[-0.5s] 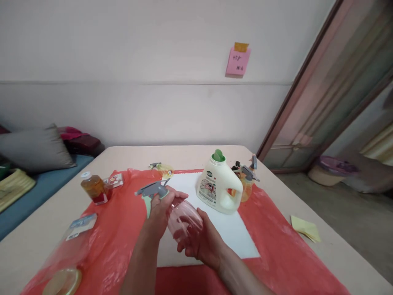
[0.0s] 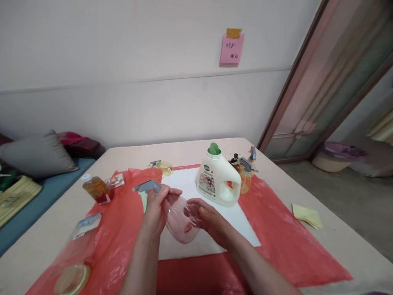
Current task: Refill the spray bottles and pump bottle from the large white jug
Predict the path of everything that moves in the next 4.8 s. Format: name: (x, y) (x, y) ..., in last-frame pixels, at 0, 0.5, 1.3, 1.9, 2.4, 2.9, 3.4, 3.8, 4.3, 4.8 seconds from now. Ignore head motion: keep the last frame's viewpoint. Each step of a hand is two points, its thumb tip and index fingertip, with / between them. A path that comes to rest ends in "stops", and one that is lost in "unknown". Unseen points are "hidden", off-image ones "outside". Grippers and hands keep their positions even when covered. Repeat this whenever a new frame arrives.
large white jug with green spout: (217, 177) (217, 177) (217, 177) (224, 179) (272, 192) (271, 191) (266, 190) stops
pink translucent spray bottle body: (181, 219) (184, 214) (188, 213) stops
gray spray head with green trigger: (148, 188) (132, 194) (106, 205) (111, 204) (116, 205) (122, 198) stops
left hand: (170, 186)/(171, 192) (152, 181)/(154, 187) (115, 188)/(132, 190) (122, 187)/(137, 189) (126, 186)/(141, 190) (141, 184)/(143, 189) (143, 184)/(143, 189) stops
right hand: (196, 207)/(187, 203) (189, 229)/(187, 203) (213, 191)/(219, 188) (217, 177)/(229, 164) (235, 197)/(246, 162) (236, 194)/(232, 170) (234, 197)/(223, 174) stops

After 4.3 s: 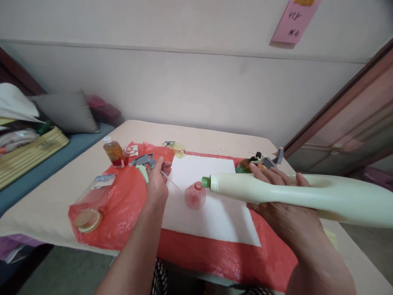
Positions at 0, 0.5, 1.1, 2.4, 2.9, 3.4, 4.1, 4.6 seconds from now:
large white jug with green spout: (298, 195) (297, 195) (298, 195) (301, 195) (303, 196) (305, 196) stops

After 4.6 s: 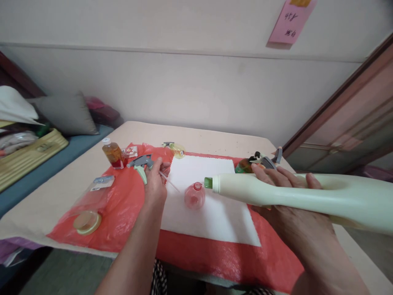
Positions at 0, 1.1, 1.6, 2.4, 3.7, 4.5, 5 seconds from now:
large white jug with green spout: (306, 197) (305, 196) (303, 195) (299, 194) (286, 195) (213, 156) (215, 156)
right hand: (255, 194)/(254, 165) (258, 193)/(253, 165) (257, 193)/(250, 167) (256, 191)/(246, 166) (247, 191)/(255, 163) (214, 161)/(218, 159) (191, 205)/(203, 182)

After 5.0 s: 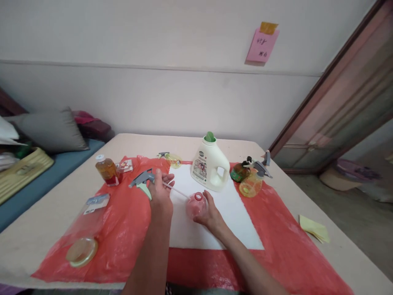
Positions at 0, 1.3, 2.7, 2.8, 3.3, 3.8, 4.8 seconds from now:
pink translucent spray bottle body: (196, 206) (198, 204) (206, 209) (206, 212) (202, 209) (197, 206) (195, 204)
gray spray head with green trigger: (143, 179) (149, 181) (170, 179) (171, 180) (170, 179) (166, 179) (163, 180)
left hand: (157, 167)/(163, 175) (164, 170)/(170, 173) (195, 179)/(198, 181) (196, 180)/(199, 184) (190, 180)/(195, 183) (186, 179)/(190, 181) (185, 178)/(189, 181)
right hand: (192, 217)/(201, 191) (200, 218)/(199, 193) (215, 197)/(202, 199) (218, 193)/(196, 204) (215, 196)/(195, 203) (214, 197)/(190, 206) (206, 214)/(203, 193)

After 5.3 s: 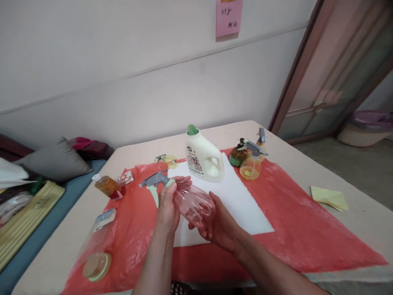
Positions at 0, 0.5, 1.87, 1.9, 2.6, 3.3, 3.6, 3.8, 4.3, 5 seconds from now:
pink translucent spray bottle body: (195, 205) (199, 207) (272, 166) stops
gray spray head with green trigger: (155, 180) (184, 189) (280, 148) stops
pale yellow textured spray bottle body: (171, 161) (171, 161) (171, 161) (171, 161) (159, 162) (180, 203) (181, 209) (183, 209) (190, 209) (186, 205)
gray spray head with pale yellow trigger: (160, 158) (160, 158) (160, 158) (160, 158) (143, 151) (156, 176) (156, 174) (155, 174) (149, 177) (120, 196)
left hand: (176, 180)/(182, 178) (204, 191)/(196, 182) (153, 181)/(155, 183) (151, 182)/(153, 183) (140, 182)/(142, 184) (161, 175)/(166, 180) (161, 176)/(165, 182) (164, 177)/(167, 182) (154, 178)/(160, 184) (118, 190)/(133, 190)
right hand: (207, 192)/(191, 211) (196, 229)/(198, 181) (203, 200)/(199, 191) (195, 198)/(191, 187) (156, 166)/(164, 158) (182, 222)/(190, 194) (196, 201)/(186, 204) (192, 221)/(188, 198) (196, 228)/(191, 200) (187, 218)/(189, 194)

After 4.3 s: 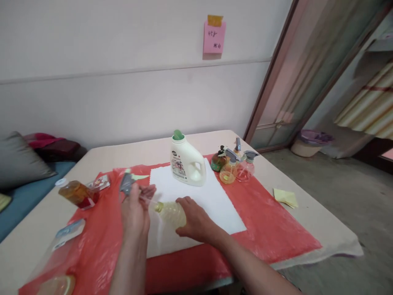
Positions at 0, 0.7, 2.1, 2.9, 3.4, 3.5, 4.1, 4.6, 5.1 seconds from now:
large white jug with green spout: (187, 161) (187, 161) (229, 170) (231, 179) (228, 179) stops
pale yellow textured spray bottle body: (172, 214) (167, 210) (158, 213) stops
gray spray head with pale yellow trigger: (128, 182) (90, 205) (87, 204) (95, 196) stops
left hand: (134, 184)/(141, 190) (90, 199)/(108, 197) (83, 199)/(101, 198) (99, 191)/(109, 194) stops
right hand: (176, 234)/(173, 205) (168, 224)/(170, 199) (207, 185)/(210, 151) (209, 188)/(198, 167) (207, 186)/(194, 168) (207, 186)/(194, 168) (207, 186)/(191, 168) stops

